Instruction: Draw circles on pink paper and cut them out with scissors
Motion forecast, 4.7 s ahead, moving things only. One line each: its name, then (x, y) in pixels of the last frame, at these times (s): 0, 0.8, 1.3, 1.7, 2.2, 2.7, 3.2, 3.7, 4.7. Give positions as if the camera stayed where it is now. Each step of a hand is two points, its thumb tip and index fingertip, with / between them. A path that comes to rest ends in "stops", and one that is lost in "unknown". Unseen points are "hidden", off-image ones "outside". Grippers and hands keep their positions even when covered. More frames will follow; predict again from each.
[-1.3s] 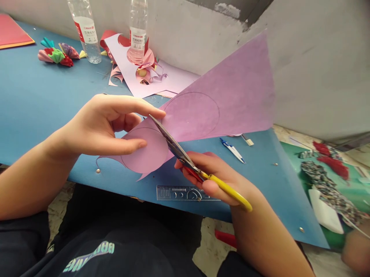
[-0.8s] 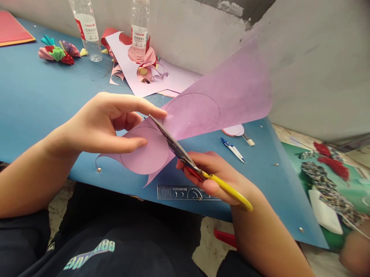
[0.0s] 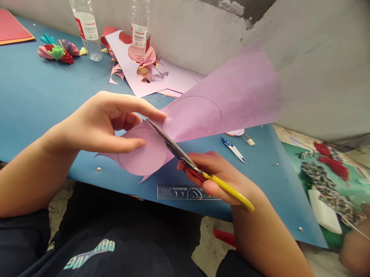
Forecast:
scissors with yellow and red handles: (197, 170) (194, 171) (193, 170) (193, 170) (193, 171) (194, 168) (207, 153) (209, 151) (200, 155)
pink paper sheet with drawn circles: (180, 128) (178, 131) (176, 133) (176, 136) (175, 136) (168, 133) (168, 110) (173, 104) (164, 119)
right hand: (204, 193)/(180, 176) (200, 196)/(180, 177) (200, 196)/(187, 181) (201, 199)/(188, 183) (200, 197)/(185, 183) (199, 192)/(181, 176) (212, 173)/(185, 155) (208, 166)/(183, 149) (206, 176)/(176, 155)

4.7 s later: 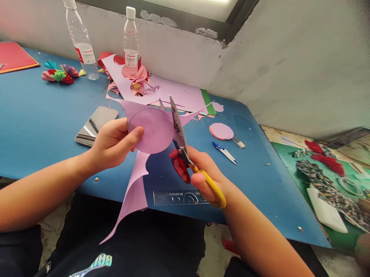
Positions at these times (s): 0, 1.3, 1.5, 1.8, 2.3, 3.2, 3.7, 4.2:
scissors with yellow and red handles: (188, 160) (186, 160) (185, 160) (188, 163) (202, 167) (195, 166) stops
pink paper sheet with drawn circles: (153, 130) (153, 134) (151, 134) (152, 131) (175, 124) (162, 132) (159, 132) (157, 131)
left hand: (154, 130)/(134, 146) (160, 139)/(156, 145) (152, 136)/(142, 152) (153, 130)/(141, 145) (196, 119)/(138, 142) (173, 121)/(141, 145) (178, 122)/(132, 145) (183, 128)/(129, 145)
right hand: (191, 178)/(169, 162) (185, 179)/(169, 161) (181, 184)/(171, 163) (184, 187)/(170, 163) (206, 196)/(175, 159) (195, 189)/(173, 162) stops

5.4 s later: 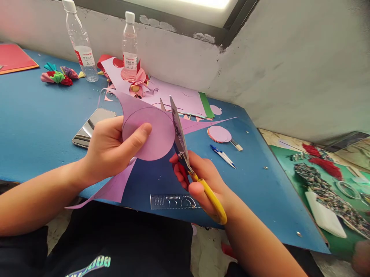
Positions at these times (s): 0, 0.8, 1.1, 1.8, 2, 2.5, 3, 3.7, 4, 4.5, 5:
left hand: (166, 127)/(126, 150) (179, 127)/(126, 147) (176, 135)/(124, 148) (170, 129)/(128, 148) (166, 130)/(126, 147) (164, 129)/(124, 147) (164, 130)/(124, 146) (156, 119)/(123, 145) (158, 118)/(122, 144) (155, 117)/(120, 140) (156, 122)/(119, 142)

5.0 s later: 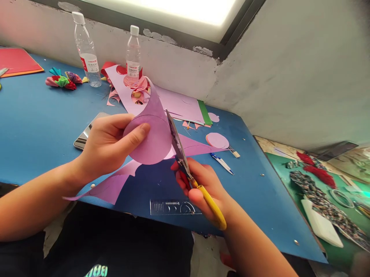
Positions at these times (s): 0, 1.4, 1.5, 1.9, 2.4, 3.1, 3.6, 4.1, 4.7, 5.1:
left hand: (160, 129)/(123, 146) (164, 125)/(125, 148) (161, 125)/(123, 146) (156, 126)/(120, 145) (154, 122)/(128, 142) (152, 126)/(129, 144) (152, 126)/(131, 143) (156, 123)/(131, 141) (155, 121)/(137, 136) (167, 124)/(142, 135)

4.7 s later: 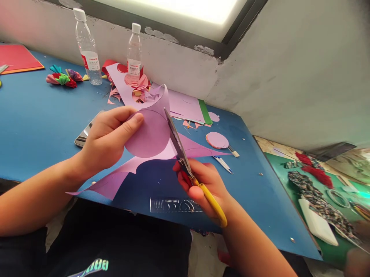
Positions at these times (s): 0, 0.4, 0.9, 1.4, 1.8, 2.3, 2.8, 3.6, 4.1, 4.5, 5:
left hand: (156, 119)/(138, 133) (169, 122)/(143, 132) (177, 140)/(146, 129) (174, 140)/(147, 128) (173, 139)/(146, 127) (172, 137)/(146, 125) (170, 130)/(147, 123) (169, 122)/(141, 131) (166, 122)/(139, 134) (165, 123)/(139, 138) (163, 126)/(135, 141)

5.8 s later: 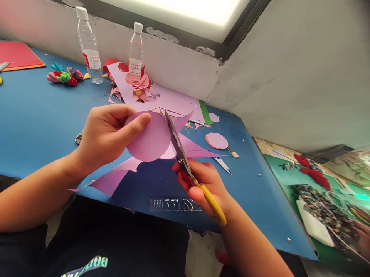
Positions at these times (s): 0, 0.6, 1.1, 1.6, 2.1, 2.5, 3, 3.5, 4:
left hand: (160, 120)/(135, 135) (162, 117)/(139, 133) (176, 134)/(148, 141) (161, 140)/(149, 146) (175, 142)/(147, 147) (178, 141)/(149, 145) (176, 137)/(150, 140) (178, 134)/(146, 141) (174, 136)/(146, 138)
right hand: (189, 198)/(172, 175) (187, 197)/(173, 175) (189, 190)/(172, 172) stops

